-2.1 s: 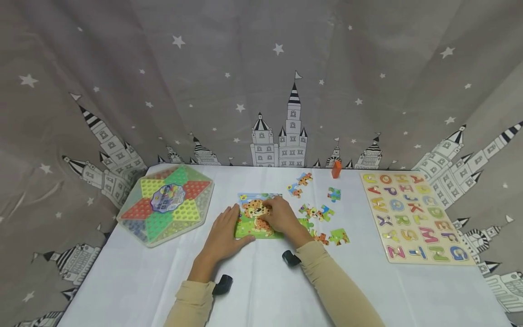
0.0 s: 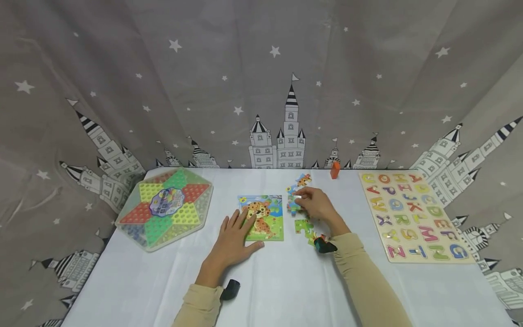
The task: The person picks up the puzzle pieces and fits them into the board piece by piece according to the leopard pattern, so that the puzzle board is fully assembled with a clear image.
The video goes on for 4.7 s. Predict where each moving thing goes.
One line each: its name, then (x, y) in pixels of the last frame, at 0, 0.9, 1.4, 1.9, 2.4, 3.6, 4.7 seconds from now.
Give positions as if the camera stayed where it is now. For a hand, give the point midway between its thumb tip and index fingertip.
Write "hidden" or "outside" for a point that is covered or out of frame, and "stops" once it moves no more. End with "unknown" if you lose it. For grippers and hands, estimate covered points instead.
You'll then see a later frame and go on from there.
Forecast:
blue corner puzzle piece with treetop: (294, 205) (275, 203) stops
blue and green edge puzzle piece: (325, 213) (325, 213) (325, 213) (325, 213) (328, 214) (274, 207) (273, 209)
right hand: (286, 197) (263, 205) (267, 204) (313, 205) (316, 214) (264, 208) (262, 212)

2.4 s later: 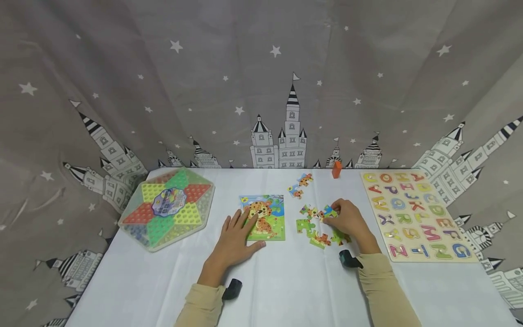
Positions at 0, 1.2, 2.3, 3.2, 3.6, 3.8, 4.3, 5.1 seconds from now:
blue and green edge puzzle piece: (329, 213) (275, 207) (275, 209) (274, 210) (274, 213) (275, 213) (274, 213) (278, 216)
right hand: (317, 214) (265, 208) (264, 212) (264, 212) (261, 216) (261, 215) (262, 214) (304, 212)

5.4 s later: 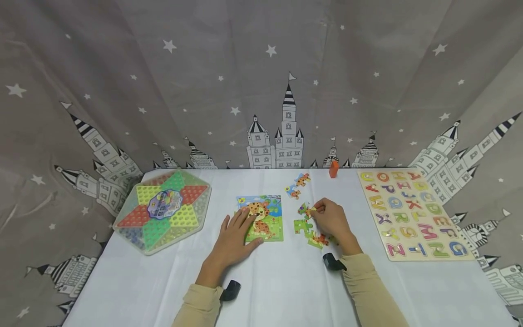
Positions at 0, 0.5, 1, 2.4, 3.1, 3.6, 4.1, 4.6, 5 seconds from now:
leopard cheek edge puzzle piece: (307, 211) (296, 209) (252, 213) (247, 215) stops
green grass corner puzzle piece: hidden hidden hidden (301, 226) (301, 226) (301, 226) (301, 226) (302, 227) (273, 224)
right hand: (303, 211) (291, 207) (248, 209) (239, 216) (240, 214) (240, 213) (285, 217) (291, 225) (263, 219)

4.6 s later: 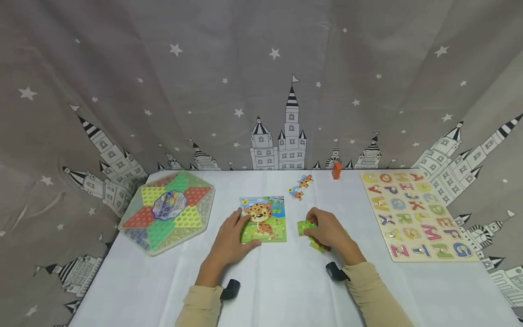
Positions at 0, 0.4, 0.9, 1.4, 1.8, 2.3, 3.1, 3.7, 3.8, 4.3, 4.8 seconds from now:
green grass corner puzzle piece: (306, 228) (277, 224) (247, 228) (246, 231) stops
right hand: (295, 226) (267, 220) (235, 223) (233, 226) (234, 226) (234, 226) (235, 227) (238, 231) (239, 232) (239, 231) (251, 220)

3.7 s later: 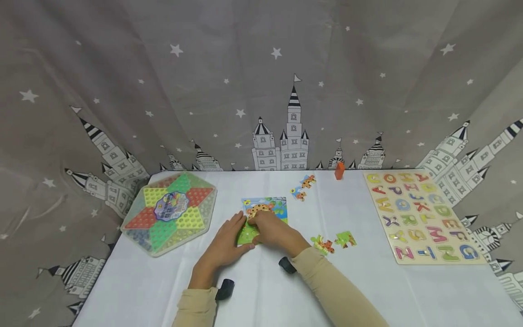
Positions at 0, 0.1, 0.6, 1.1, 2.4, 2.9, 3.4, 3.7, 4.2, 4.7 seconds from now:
green corner puzzle piece with orange spot: (346, 240) (346, 240) (346, 240) (346, 240) (346, 240) (349, 244) (304, 225) (280, 229) (279, 232) (279, 234)
right hand: (240, 232) (241, 233) (241, 233) (253, 221) (317, 224) (340, 243) (294, 222) (272, 225) stops

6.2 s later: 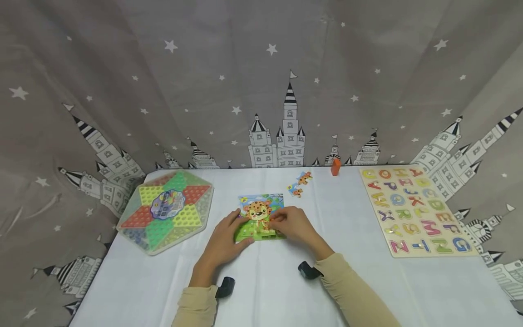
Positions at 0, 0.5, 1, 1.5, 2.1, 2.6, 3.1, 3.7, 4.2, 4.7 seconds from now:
leopard forehead and sky puzzle piece: (305, 178) (305, 178) (305, 178) (305, 178) (306, 179) (306, 178) (289, 189) (262, 201) stops
right hand: (260, 222) (252, 223) (254, 226) (262, 210) (298, 175) (298, 178) (282, 182) (251, 196) stops

